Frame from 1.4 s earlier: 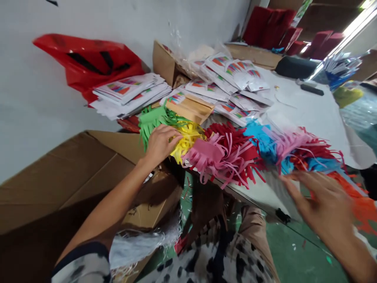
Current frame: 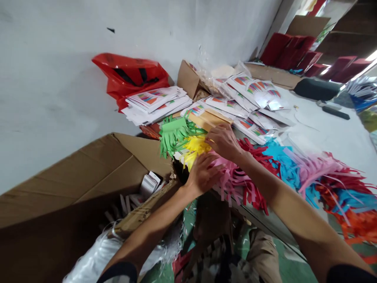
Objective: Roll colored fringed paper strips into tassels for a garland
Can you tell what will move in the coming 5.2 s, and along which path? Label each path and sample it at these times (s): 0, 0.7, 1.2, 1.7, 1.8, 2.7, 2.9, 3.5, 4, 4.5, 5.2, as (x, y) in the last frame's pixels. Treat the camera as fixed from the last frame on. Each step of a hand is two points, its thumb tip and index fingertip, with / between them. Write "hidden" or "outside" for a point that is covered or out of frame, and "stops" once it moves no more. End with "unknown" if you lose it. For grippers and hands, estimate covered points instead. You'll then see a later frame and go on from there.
yellow fringed paper strip: (197, 147) (200, 145) (225, 111) (283, 147) (277, 163) (295, 244) (317, 255) (288, 206) (284, 222) (283, 218) (280, 218)
left hand: (221, 171)/(223, 165) (192, 142)/(194, 136) (191, 145)/(193, 137) (222, 160)/(228, 144) (289, 185)/(292, 168) (330, 259)/(315, 255) outside (275, 210)/(294, 187) (288, 237)/(295, 238) (286, 218)/(280, 217) (284, 207)/(282, 214)
right hand: (206, 140)/(206, 143) (209, 133)/(207, 134) (250, 94)/(248, 98) (354, 151)/(349, 152) (339, 181)/(339, 182) outside/(363, 250) outside/(375, 251) (360, 267)/(339, 256) (326, 261)/(316, 247) (323, 239)/(326, 245) (317, 228)/(315, 222)

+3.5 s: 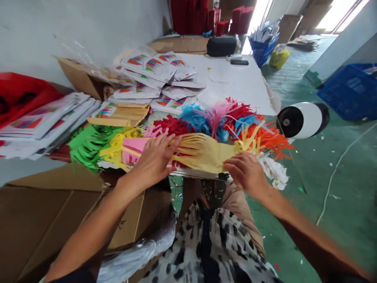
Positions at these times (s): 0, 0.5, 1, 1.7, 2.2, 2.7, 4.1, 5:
yellow fringed paper strip: (207, 154) (216, 166) (217, 163) (215, 162) (222, 162) (223, 160) (216, 161) (207, 160)
left hand: (183, 164)/(187, 140) (206, 176)/(213, 173) (206, 164)/(202, 166) (202, 157)/(200, 163) (209, 163)/(218, 157) (208, 171)/(220, 168) (204, 160)/(203, 164) (183, 158)/(181, 154)
right hand: (230, 169)/(222, 169) (228, 176)/(224, 171) (226, 163)/(230, 166) (227, 158)/(227, 155) (227, 157)/(228, 154) (231, 171)/(225, 167) (226, 158)/(230, 162) (228, 166)/(218, 162)

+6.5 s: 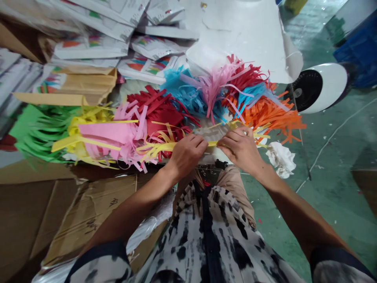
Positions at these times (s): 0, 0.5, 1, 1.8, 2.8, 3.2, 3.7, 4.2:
yellow fringed paper strip: (212, 144) (211, 144) (214, 144) (213, 143) (218, 157) (210, 166) (207, 184) (210, 189)
left hand: (206, 147)/(205, 147) (198, 141)/(195, 145) (206, 150)/(213, 146) (208, 144)/(206, 145) (210, 170)/(213, 159) (204, 172)/(208, 169) (212, 188)/(209, 192) (214, 187)/(208, 186)
right hand: (219, 145)/(219, 145) (222, 139)/(227, 144) (223, 144)/(217, 146) (221, 143)/(219, 144) (227, 156)/(223, 154) (215, 169)/(210, 166) (217, 179)/(210, 184) (212, 172)/(211, 177)

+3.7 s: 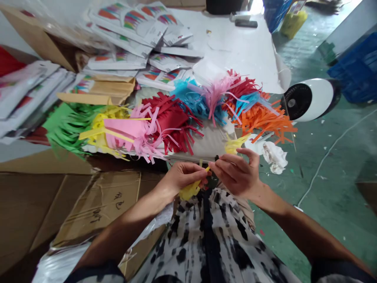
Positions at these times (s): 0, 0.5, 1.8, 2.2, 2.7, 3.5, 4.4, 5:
yellow fringed paper strip: (206, 171) (209, 170) (190, 153) (187, 149) (184, 151) (186, 157) (185, 178) (182, 186)
left hand: (211, 172)/(208, 178) (212, 168)/(207, 169) (199, 149)/(196, 153) (197, 151)/(198, 147) (194, 146)/(195, 151) (196, 146)/(197, 150) (195, 158)/(196, 157) (188, 175)/(190, 173)
right hand: (215, 166)/(209, 171) (211, 155)/(209, 159) (215, 83)/(211, 88) (210, 75)/(212, 76) (213, 78)/(212, 79) (212, 82)/(210, 84) (229, 71)/(230, 73) (192, 168)/(194, 167)

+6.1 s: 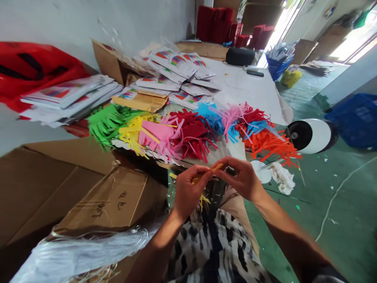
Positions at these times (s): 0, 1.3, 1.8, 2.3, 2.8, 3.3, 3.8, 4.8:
yellow fringed paper strip: (206, 179) hidden (219, 116) stops
left hand: (212, 172)/(211, 173) (126, 137)/(128, 133) (130, 130)/(132, 131) (114, 125)/(118, 124) (123, 131)/(125, 130) (124, 130)/(124, 130) (123, 128)/(127, 128) (119, 127)/(122, 127)

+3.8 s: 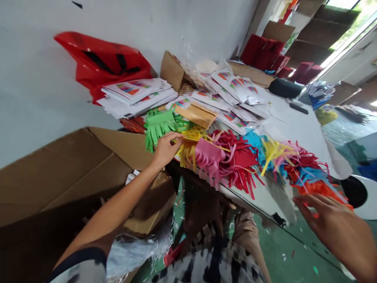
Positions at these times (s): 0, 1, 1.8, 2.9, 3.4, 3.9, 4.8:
yellow fringed paper strip: (190, 141) (188, 141) (188, 141) (270, 154) (293, 190) (316, 237) (281, 189)
left hand: (184, 139)/(185, 139) (185, 139)/(184, 139) (180, 137)/(182, 137) (211, 150)/(215, 146) (312, 205)/(304, 196) (346, 234)/(316, 218) (253, 176)/(265, 168)

